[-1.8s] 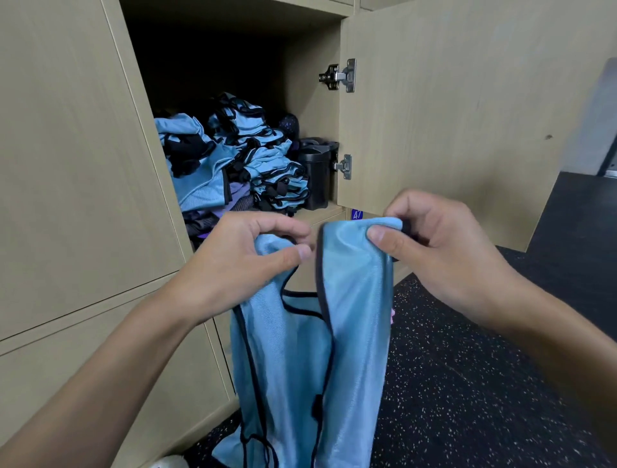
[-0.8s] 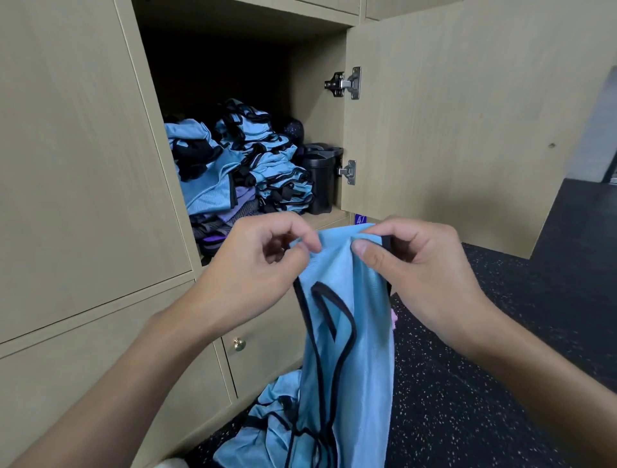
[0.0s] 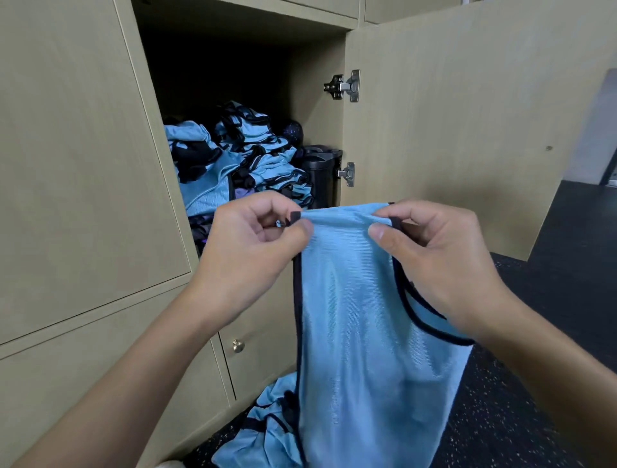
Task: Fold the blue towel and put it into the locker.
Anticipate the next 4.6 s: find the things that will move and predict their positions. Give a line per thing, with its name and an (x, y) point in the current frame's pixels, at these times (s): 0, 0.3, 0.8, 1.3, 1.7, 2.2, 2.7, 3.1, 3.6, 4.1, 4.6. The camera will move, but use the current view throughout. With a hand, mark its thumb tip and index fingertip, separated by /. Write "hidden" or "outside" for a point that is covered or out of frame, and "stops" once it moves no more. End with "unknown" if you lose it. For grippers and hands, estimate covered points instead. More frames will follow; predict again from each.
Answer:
light blue vest with black trim: (366, 333) (350, 339) (347, 326) (350, 327) (330, 340) (347, 332) (341, 338) (339, 337) (345, 346) stops
left hand: (309, 225)/(302, 231) (325, 237)/(306, 190) (307, 223)/(280, 185) (324, 241)/(274, 197) (320, 240)/(278, 181) (331, 241)/(273, 176) (313, 234)/(255, 181) (311, 238)/(258, 180) (340, 242)/(270, 192) (310, 247)/(259, 195) (322, 246)/(280, 216)
right hand: (366, 226)/(367, 231) (372, 219)/(373, 223) (360, 244)/(370, 188) (357, 254)/(382, 175) (356, 278)/(374, 187) (352, 287)/(380, 190) (346, 297)/(377, 203) (349, 286)/(378, 194) (337, 275)/(379, 190) (336, 283)/(381, 192) (339, 265)/(385, 195)

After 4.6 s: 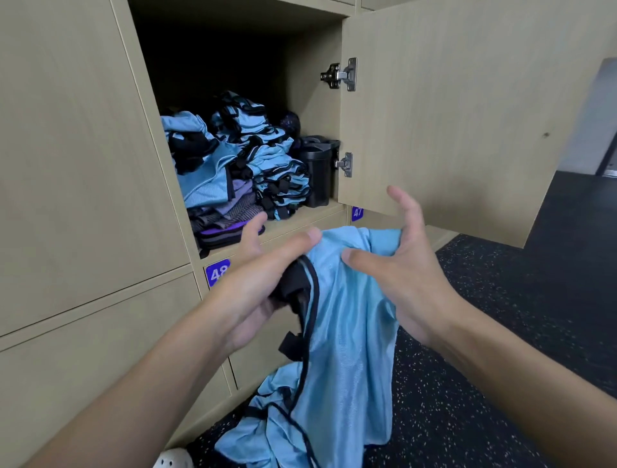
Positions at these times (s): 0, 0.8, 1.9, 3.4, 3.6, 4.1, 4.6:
light blue vest with black trim: (345, 333) (333, 333) (320, 317) (360, 359) (346, 364) (325, 346) (324, 335)
left hand: (321, 233)/(278, 204) (304, 243)/(244, 190) (286, 245)/(268, 215) (316, 267)/(280, 296) (324, 261)/(301, 287) (314, 279)/(310, 260) (296, 226)/(279, 227)
right hand: (338, 252)/(383, 182) (388, 232)/(437, 180) (399, 246)/(396, 244) (380, 257)/(396, 267) (340, 275)/(363, 282) (356, 284)/(343, 244) (320, 305)/(340, 234)

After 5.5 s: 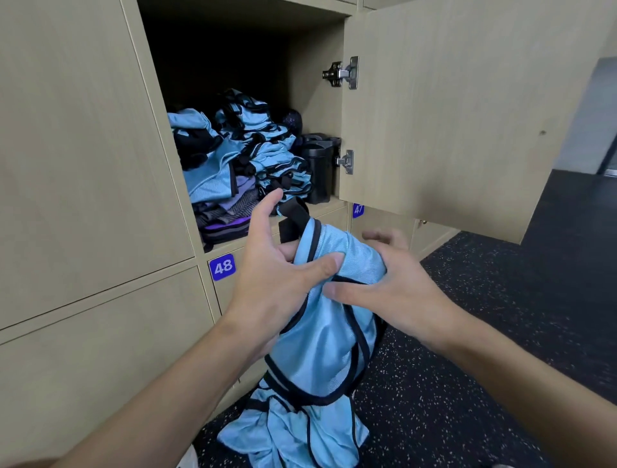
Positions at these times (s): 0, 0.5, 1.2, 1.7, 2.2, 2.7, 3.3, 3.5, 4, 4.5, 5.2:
light blue vest with black trim: (326, 314) (337, 309) (321, 268) (303, 207) (267, 123) (237, 86) (207, 102) (206, 105) (204, 119) (208, 112) (209, 125)
left hand: (341, 259)/(284, 189) (337, 289)/(317, 206) (328, 228)/(297, 199) (310, 229)/(305, 201) (263, 135)/(240, 119) (234, 88)/(213, 73) (208, 117)/(173, 100) (208, 114)/(184, 97) (207, 123)/(176, 103) (207, 118)/(178, 93) (280, 208)/(281, 206)
right hand: (321, 289)/(331, 260) (346, 275)/(339, 245) (321, 316)/(314, 239) (309, 244)/(303, 212) (279, 146)/(282, 112) (239, 96)/(240, 81) (203, 103)/(198, 86) (203, 108)/(199, 99) (204, 131)/(198, 114) (214, 127)/(205, 99) (302, 209)/(296, 198)

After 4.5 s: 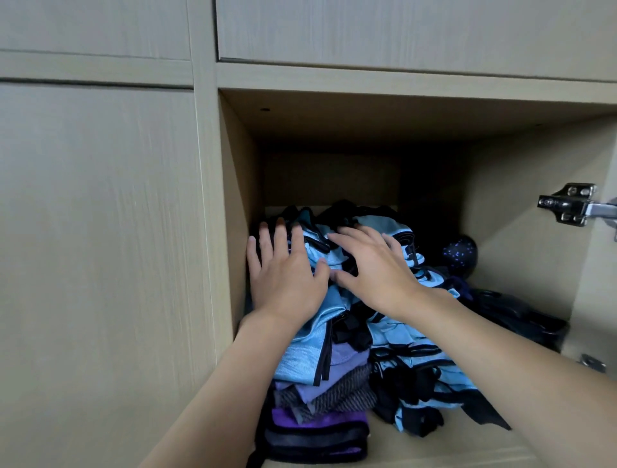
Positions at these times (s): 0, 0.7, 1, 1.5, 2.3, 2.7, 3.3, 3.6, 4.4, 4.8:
light blue vest with black trim: (318, 251) (291, 294) hidden hidden hidden hidden hidden hidden hidden hidden
left hand: (320, 253)/(295, 217) outside outside outside outside outside outside outside unknown
right hand: (327, 265)/(327, 226) outside/(435, 451) outside outside outside outside outside outside unknown

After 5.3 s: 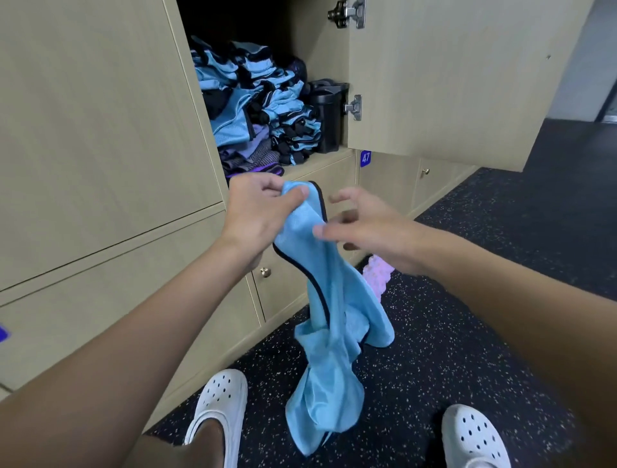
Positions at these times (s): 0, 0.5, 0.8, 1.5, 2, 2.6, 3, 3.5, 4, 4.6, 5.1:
light blue vest with black trim: (333, 314) (317, 348) (333, 341) (309, 334) (317, 326) (310, 319) (320, 325) (324, 287) (339, 327) (344, 322) (318, 321)
left hand: (305, 189)/(298, 198) (323, 225)/(308, 206) (320, 237)/(314, 248) (275, 164)/(261, 214) (279, 193)/(278, 201) (289, 164)/(291, 168) (319, 208)/(308, 206) (230, 137)/(236, 134) (329, 243)/(309, 258) (289, 234)/(281, 246) (328, 250)/(318, 213)
right hand: (312, 229)/(322, 207) (330, 210)/(327, 213) (333, 197)/(331, 201) (315, 215)/(306, 206) (313, 201)/(307, 191) (298, 225)/(294, 229) (299, 218)/(308, 225) (315, 241)/(329, 242) (326, 242)/(338, 243) (331, 251)/(341, 247) (342, 249)/(354, 247)

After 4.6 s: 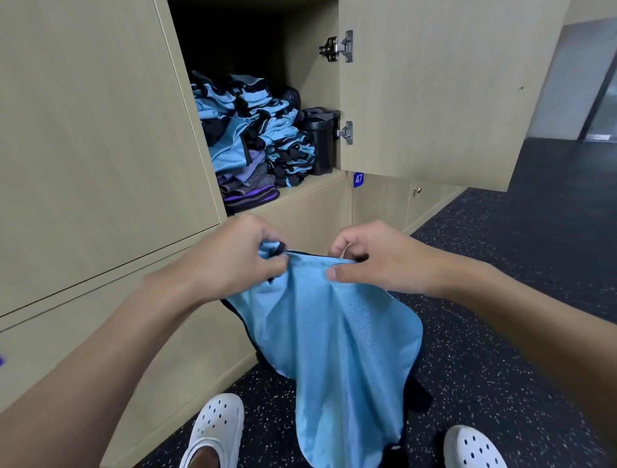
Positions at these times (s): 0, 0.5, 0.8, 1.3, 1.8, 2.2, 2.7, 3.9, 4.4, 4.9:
light blue vest with black trim: (337, 343) (312, 342) (326, 348) (303, 345) (306, 332) (330, 353) (331, 355) (332, 361) (326, 354) (324, 331)
left hand: (284, 257)/(276, 269) (321, 272)/(311, 237) (320, 275)/(294, 286) (266, 253)/(252, 264) (321, 249)/(313, 231) (316, 262)/(301, 266) (338, 263)/(326, 281) (363, 261)/(329, 271) (324, 260)/(312, 269) (313, 226)/(307, 211)
right hand: (324, 273)/(334, 269) (334, 271)/(346, 269) (336, 282)/(346, 276) (349, 281)/(354, 276) (333, 259)/(331, 251) (346, 282)/(330, 264) (342, 276)/(341, 263) (347, 250)/(355, 251) (364, 235)/(353, 231) (378, 216)/(367, 228)

